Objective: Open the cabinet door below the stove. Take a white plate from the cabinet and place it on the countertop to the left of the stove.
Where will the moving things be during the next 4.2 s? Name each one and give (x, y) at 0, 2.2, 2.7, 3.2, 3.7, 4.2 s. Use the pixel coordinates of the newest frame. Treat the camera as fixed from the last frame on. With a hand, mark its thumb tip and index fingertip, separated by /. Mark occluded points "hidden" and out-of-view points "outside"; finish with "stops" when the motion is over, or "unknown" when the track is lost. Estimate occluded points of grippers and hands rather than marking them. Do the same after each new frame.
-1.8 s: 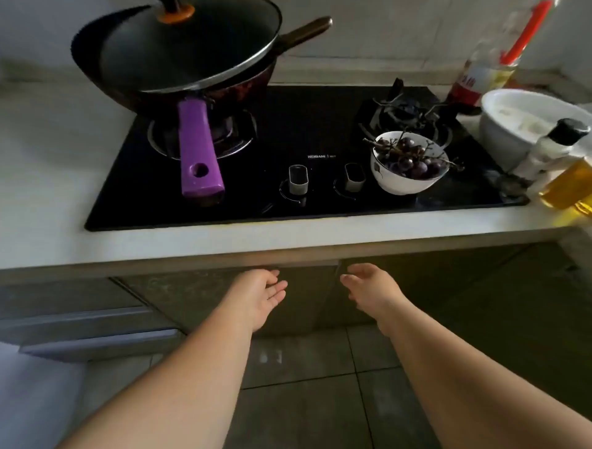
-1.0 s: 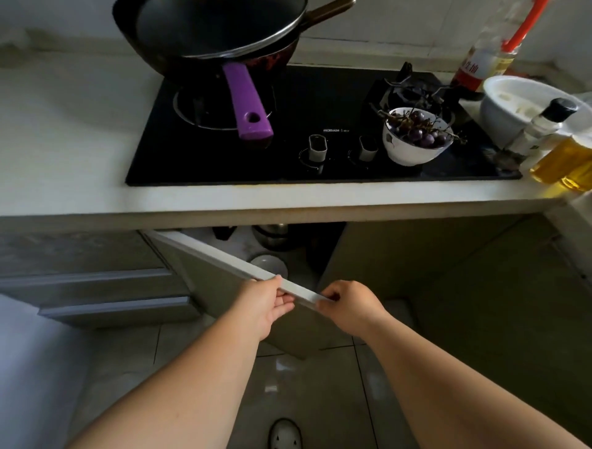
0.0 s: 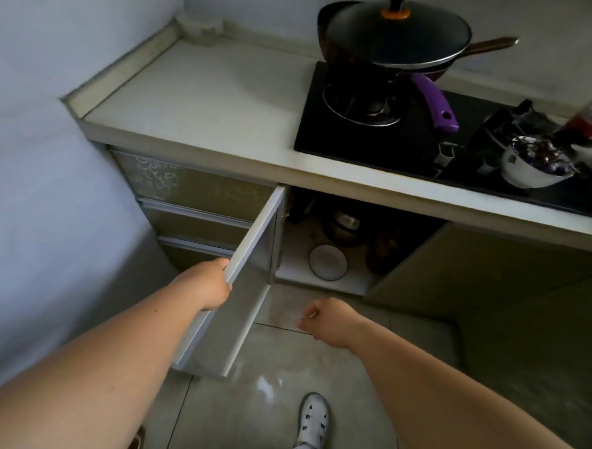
olive-green cabinet door: (236, 301) (228, 264) stops
white plate with dark rim: (327, 262) (328, 264) (325, 274) (346, 264) (336, 220) (280, 141)
left hand: (231, 282)/(228, 260) (286, 286)/(287, 284) (308, 277)/(301, 276) (314, 269)/(319, 260) (294, 239)/(293, 226) (237, 162)/(232, 146)
right hand: (296, 320)/(302, 318) (334, 279)/(337, 274) (345, 290)/(342, 280) (379, 287)/(375, 272) (384, 239)/(372, 225) (335, 155)/(321, 141)

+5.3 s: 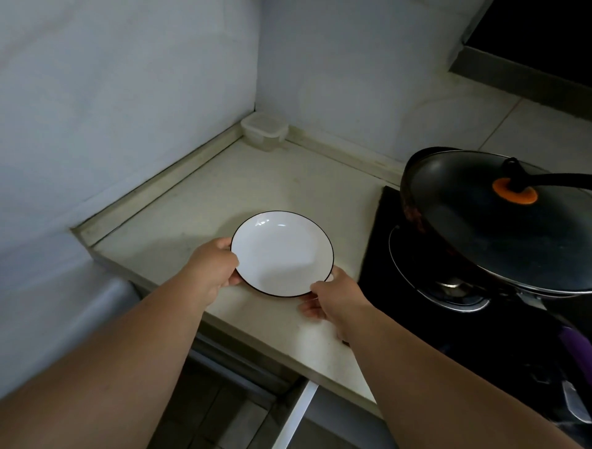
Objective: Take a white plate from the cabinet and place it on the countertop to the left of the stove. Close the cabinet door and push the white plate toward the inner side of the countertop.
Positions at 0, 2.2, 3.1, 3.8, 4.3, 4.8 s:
olive-green cabinet door: (291, 426) outside (369, 422) (347, 412) (347, 412) hidden
left hand: (233, 262)/(242, 242) outside outside (267, 412)/(267, 380) (233, 227)/(238, 218) (237, 218)/(256, 219)
right hand: (321, 293)/(313, 278) outside outside (424, 428)/(411, 431) (330, 273)/(342, 266) (332, 257)/(316, 249)

